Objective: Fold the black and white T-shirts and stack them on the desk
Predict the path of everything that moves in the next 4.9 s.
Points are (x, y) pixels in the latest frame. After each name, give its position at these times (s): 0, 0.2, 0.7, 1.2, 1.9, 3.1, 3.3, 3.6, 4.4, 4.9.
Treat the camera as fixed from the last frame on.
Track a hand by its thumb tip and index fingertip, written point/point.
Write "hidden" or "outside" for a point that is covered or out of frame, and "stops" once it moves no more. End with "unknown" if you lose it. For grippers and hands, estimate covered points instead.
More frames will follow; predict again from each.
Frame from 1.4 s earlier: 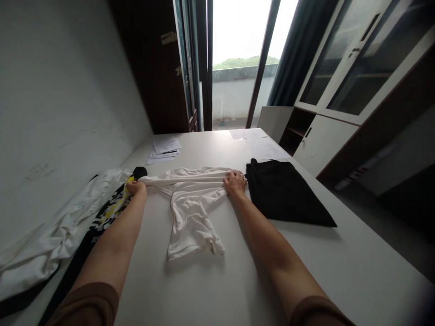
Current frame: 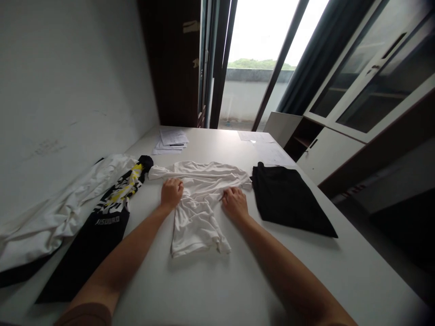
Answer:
white T-shirt: (200, 198) (199, 198) (201, 198) (200, 195) (201, 205) (209, 212) (211, 212) (210, 215) (200, 215) (207, 218)
left hand: (182, 187)/(183, 187) (172, 186)/(169, 184) (192, 191)/(190, 192) (173, 178)/(176, 179) (176, 225)/(183, 218) (255, 280)/(254, 275) (241, 282)/(242, 273) (190, 273)/(197, 258) (182, 303)/(176, 293) (178, 208)/(175, 209)
right hand: (224, 197)/(225, 195) (214, 200)/(218, 193) (208, 203)/(207, 205) (224, 194)/(232, 196) (220, 206)/(224, 209) (210, 172)/(212, 165) (214, 171)/(214, 166) (217, 168)/(217, 165) (188, 165)/(188, 160) (188, 174)/(188, 169)

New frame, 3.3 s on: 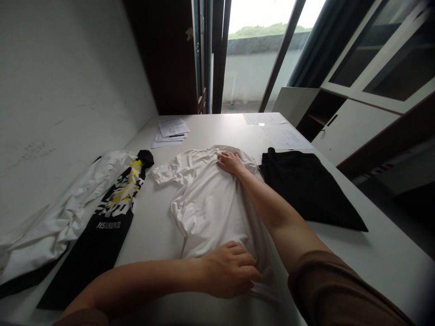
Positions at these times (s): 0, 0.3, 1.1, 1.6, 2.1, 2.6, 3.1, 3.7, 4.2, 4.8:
white T-shirt: (216, 208) (216, 212) (204, 213) (213, 215) (211, 219) (207, 220) (209, 216) (207, 216) (210, 215) (213, 215)
left hand: (253, 290)/(254, 279) (196, 278)/(202, 263) (188, 315)/(181, 303) (180, 207)/(177, 208) (177, 240)/(184, 237) (136, 245)/(122, 252) (201, 172)/(202, 169) (195, 162)/(192, 155) (227, 163)/(225, 158) (230, 160)/(226, 155)
right hand: (217, 163)/(218, 156) (221, 159)/(221, 156) (189, 158)/(189, 153) (189, 168)/(189, 163) (187, 176)/(188, 166) (190, 173)/(190, 167) (251, 161)/(255, 159) (249, 156)/(252, 153) (247, 165)/(251, 164) (251, 161)/(252, 161)

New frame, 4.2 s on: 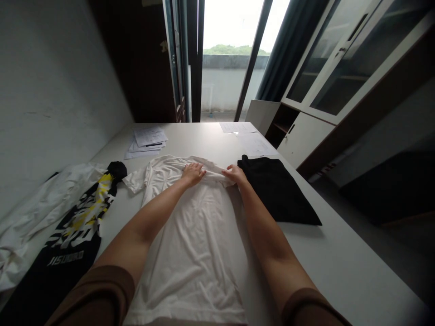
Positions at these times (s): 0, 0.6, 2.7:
white T-shirt: (190, 226) (193, 226) (163, 225)
left hand: (205, 172)/(203, 167) (208, 169)/(204, 164) (191, 207)/(190, 190)
right hand: (224, 173)/(227, 172) (227, 169)/(229, 169) (172, 163)/(174, 163)

